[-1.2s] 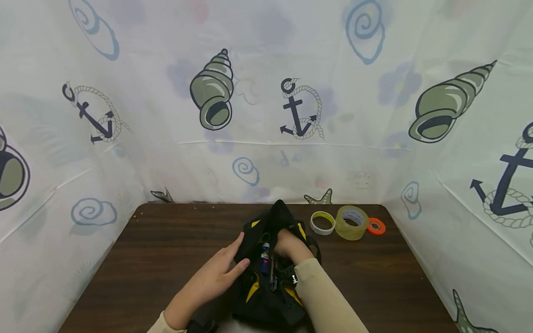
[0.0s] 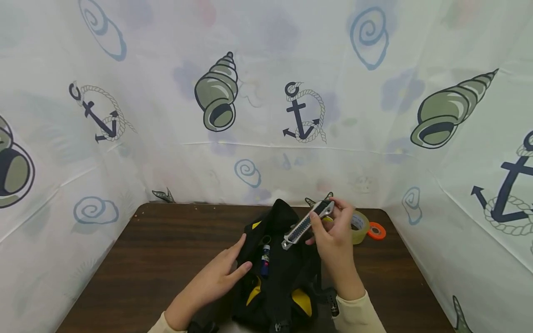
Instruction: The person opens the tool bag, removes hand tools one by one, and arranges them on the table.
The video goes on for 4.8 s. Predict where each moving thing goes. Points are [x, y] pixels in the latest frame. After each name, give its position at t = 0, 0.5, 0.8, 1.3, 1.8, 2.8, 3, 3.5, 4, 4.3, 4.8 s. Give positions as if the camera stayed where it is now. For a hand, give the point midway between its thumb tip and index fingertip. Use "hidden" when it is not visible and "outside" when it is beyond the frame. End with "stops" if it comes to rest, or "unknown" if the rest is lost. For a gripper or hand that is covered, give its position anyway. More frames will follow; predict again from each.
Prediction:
silver and black utility knife: [306, 224] [345, 237] [346, 254] [337, 260] [335, 261] stops
right hand: [313, 204] [347, 216] [345, 233] [330, 244] [326, 247] [323, 253] [323, 253] [327, 253] [329, 243] [316, 235] [271, 237]

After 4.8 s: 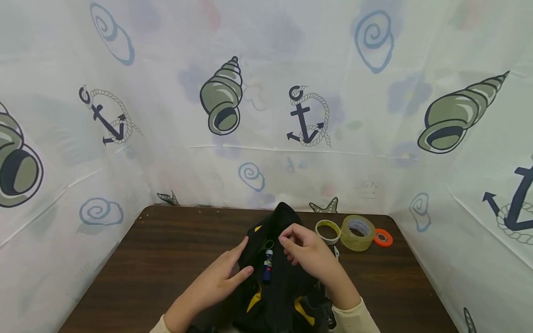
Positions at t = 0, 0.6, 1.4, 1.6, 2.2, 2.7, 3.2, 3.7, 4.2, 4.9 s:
blue and white glue stick: [268, 265] [268, 265] [268, 264] [269, 264] [269, 257] [281, 251] [307, 242] [348, 246] [359, 260] [357, 266]
right hand: [273, 240] [257, 242] [261, 260] [259, 259] [258, 252] [267, 245] [292, 235] [342, 237] [351, 249] [347, 258]

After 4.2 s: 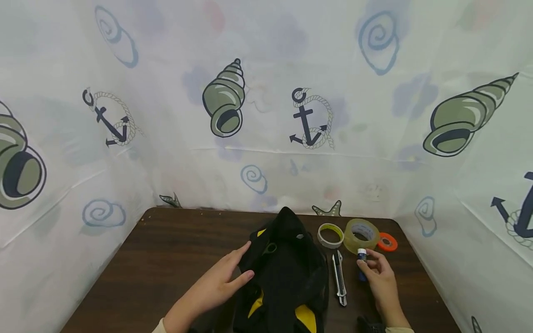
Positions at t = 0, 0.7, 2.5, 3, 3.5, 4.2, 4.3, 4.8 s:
small green scissors: [270, 250] [270, 250] [270, 250] [268, 255] [267, 260] [278, 251] [283, 246] [354, 238]
right hand: [354, 254] [351, 262] [268, 244] [264, 247] [269, 249] [273, 241] [275, 235] [353, 224]

